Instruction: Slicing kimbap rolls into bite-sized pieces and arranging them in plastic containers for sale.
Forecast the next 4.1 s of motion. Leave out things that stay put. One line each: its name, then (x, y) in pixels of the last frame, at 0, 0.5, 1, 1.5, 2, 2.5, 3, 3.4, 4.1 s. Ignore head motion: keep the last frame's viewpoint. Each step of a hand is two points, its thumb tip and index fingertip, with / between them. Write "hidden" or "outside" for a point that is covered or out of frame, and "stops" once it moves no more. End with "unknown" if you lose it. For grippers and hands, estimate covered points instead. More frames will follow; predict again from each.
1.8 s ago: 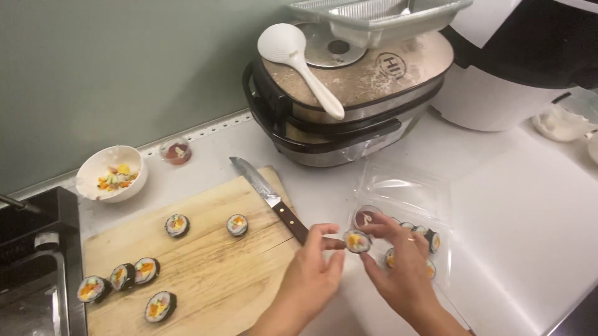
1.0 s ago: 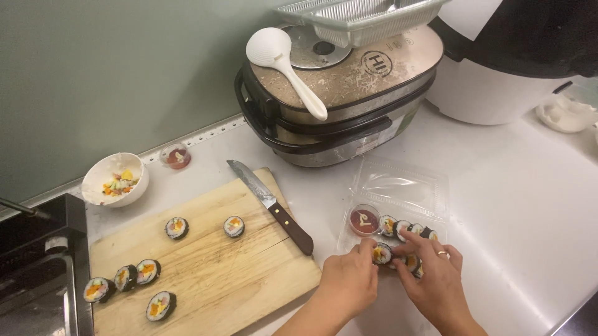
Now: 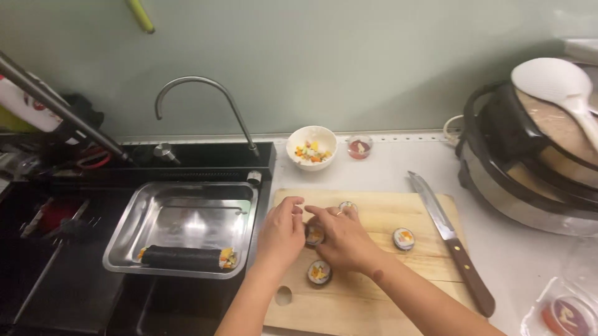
kimbap slice: (314, 233) (401, 262) outside outside outside stops
kimbap slice: (275, 229) (275, 229) (275, 229) (275, 229) (275, 229) (275, 226) (276, 223) (455, 275) (552, 331)
left hand: (296, 215)/(298, 202) (362, 239)/(364, 224) outside/(567, 329) outside/(552, 325) outside/(548, 322) (298, 227)/(300, 206) (277, 236)/(269, 217) (445, 290)/(447, 253) outside/(559, 318)
right hand: (322, 246)/(306, 209) (400, 280)/(408, 234) outside outside outside (365, 253)/(363, 234) (287, 232)/(275, 201) (462, 299)/(499, 262) outside/(593, 331)

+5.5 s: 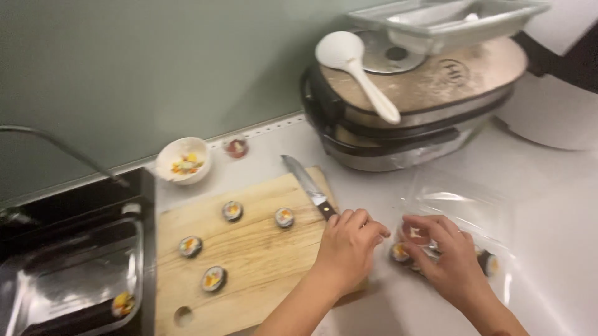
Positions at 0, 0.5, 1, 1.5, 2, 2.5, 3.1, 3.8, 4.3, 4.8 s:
kimbap slice: (284, 217) (280, 219) (316, 212) (446, 254) (442, 252) (450, 258) (461, 265) (459, 264) (455, 261) (455, 261)
kimbap slice: (232, 211) (232, 211) (231, 211) (245, 207) (342, 209) hidden hidden hidden hidden hidden
left hand: (379, 243)/(379, 238) (224, 222)/(215, 200) (232, 222)/(231, 189) (250, 216)/(241, 182) (346, 223)/(343, 181) (465, 274)/(503, 243) (442, 264)/(470, 229) (439, 264)/(470, 232) (385, 236)/(385, 207) (183, 256)/(175, 234)
right hand: (406, 249)/(407, 222) (276, 233)/(267, 205) (309, 222)/(307, 204) (431, 260)/(434, 236) (431, 261)/(442, 226) (498, 277)/(509, 253) (465, 280)/(478, 251) (458, 276)/(471, 250) (420, 246)/(422, 230) (202, 310)/(187, 272)

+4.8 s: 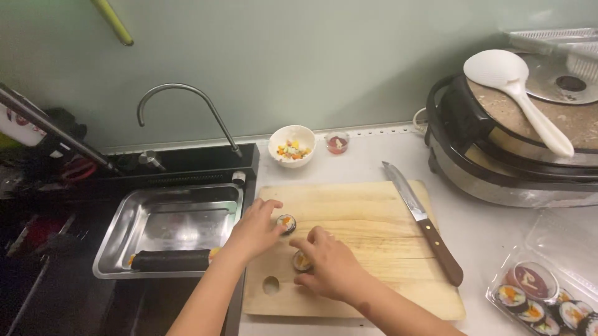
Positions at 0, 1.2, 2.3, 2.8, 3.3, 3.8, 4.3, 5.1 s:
kimbap slice: (548, 324) (548, 324) (548, 324) (548, 324) (510, 317) outside hidden outside
kimbap slice: (531, 311) (531, 311) (531, 311) (531, 311) (493, 302) outside outside outside
kimbap slice: (511, 297) (511, 297) (511, 297) (511, 297) outside outside outside outside
kimbap slice: (575, 315) (575, 315) (575, 315) (575, 315) (544, 325) outside hidden hidden
kimbap slice: hidden (572, 312) (572, 312) (572, 312) (529, 308) outside hidden hidden
kimbap slice: (303, 261) outside hidden outside outside outside hidden hidden
kimbap slice: (285, 224) (480, 276) outside outside outside outside hidden hidden
clear plastic clamshell container: (556, 285) (556, 285) (556, 285) (567, 297) (533, 292) outside hidden hidden
left hand: (282, 227)/(278, 206) (511, 300)/(522, 278) outside (531, 260)/(519, 231) (451, 226)/(441, 233) outside outside outside
right hand: (299, 280)/(291, 242) outside outside outside outside outside unknown

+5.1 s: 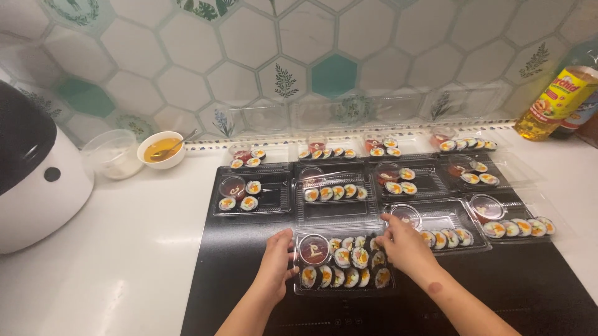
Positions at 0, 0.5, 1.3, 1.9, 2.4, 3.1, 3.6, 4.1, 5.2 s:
left hand: (288, 233)/(288, 235) (285, 238)/(285, 239) (293, 235)/(289, 235) (136, 312)/(144, 312) unknown
right hand: (377, 238)/(383, 216) (378, 239)/(381, 229) (381, 229)/(381, 219) (254, 229)/(259, 231) outside outside outside outside outside

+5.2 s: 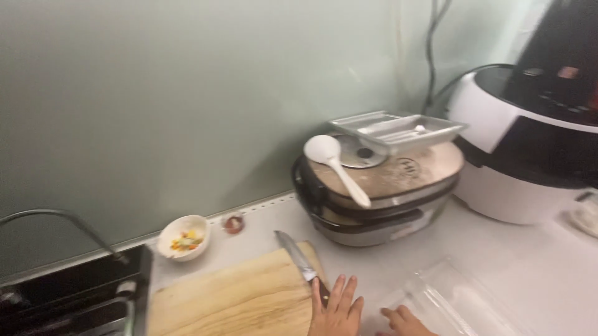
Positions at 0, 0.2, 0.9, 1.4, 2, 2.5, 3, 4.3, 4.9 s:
clear plastic clamshell container: (448, 306) (417, 307) stops
small cup of red sauce: (234, 223) (234, 223) (245, 230) (408, 304) stops
whole kimbap roll: hidden hidden hidden hidden outside outside outside (201, 323) (216, 318)
knife with wooden handle: (309, 274) (309, 274) (309, 274) (309, 274) (309, 274) (309, 274) (309, 274) (311, 273) (296, 306)
left hand: (358, 316)/(355, 298) (293, 307)/(284, 289) (254, 322)/(247, 309) outside outside/(277, 316) outside outside outside/(236, 294) (267, 311)/(262, 285)
right hand: (389, 328)/(385, 306) (325, 278)/(330, 261) (255, 223)/(256, 227) (419, 294)/(419, 293) (329, 282)/(332, 280) outside outside (300, 296)/(309, 269) (299, 334)/(309, 328)

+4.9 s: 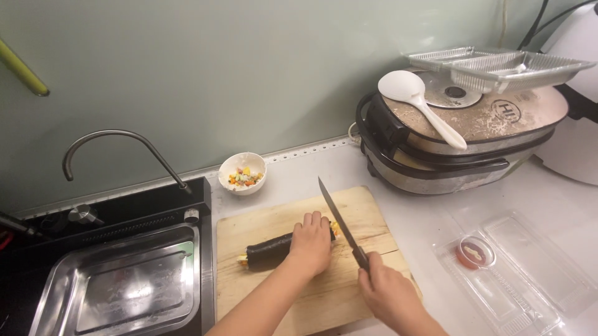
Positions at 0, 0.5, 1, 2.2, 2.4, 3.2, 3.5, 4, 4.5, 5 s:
whole kimbap roll: (288, 247) (289, 246) (286, 246) (261, 251) (262, 252) (276, 243) (276, 243) (275, 242) (275, 243) (273, 247)
knife with wooden handle: (354, 245) (347, 258) (347, 261) (358, 244) (357, 246) (340, 258) stops
left hand: (327, 247)/(321, 224) (326, 241)/(319, 222) (325, 239)/(319, 222) (263, 245)/(289, 237) (258, 251)/(280, 252) (313, 245)/(307, 222) (314, 241)/(308, 223) (318, 241)/(311, 219) (312, 238)/(310, 219) (309, 240)/(308, 222)
right hand: (363, 269)/(371, 265) (355, 284)/(365, 279) (353, 283)/(363, 279) (358, 265)/(364, 278) (357, 267)/(363, 279) (341, 283)/(354, 281) (337, 279)/(349, 279) (337, 278)/(349, 276) (335, 276)/(347, 277) (340, 287)/(354, 287)

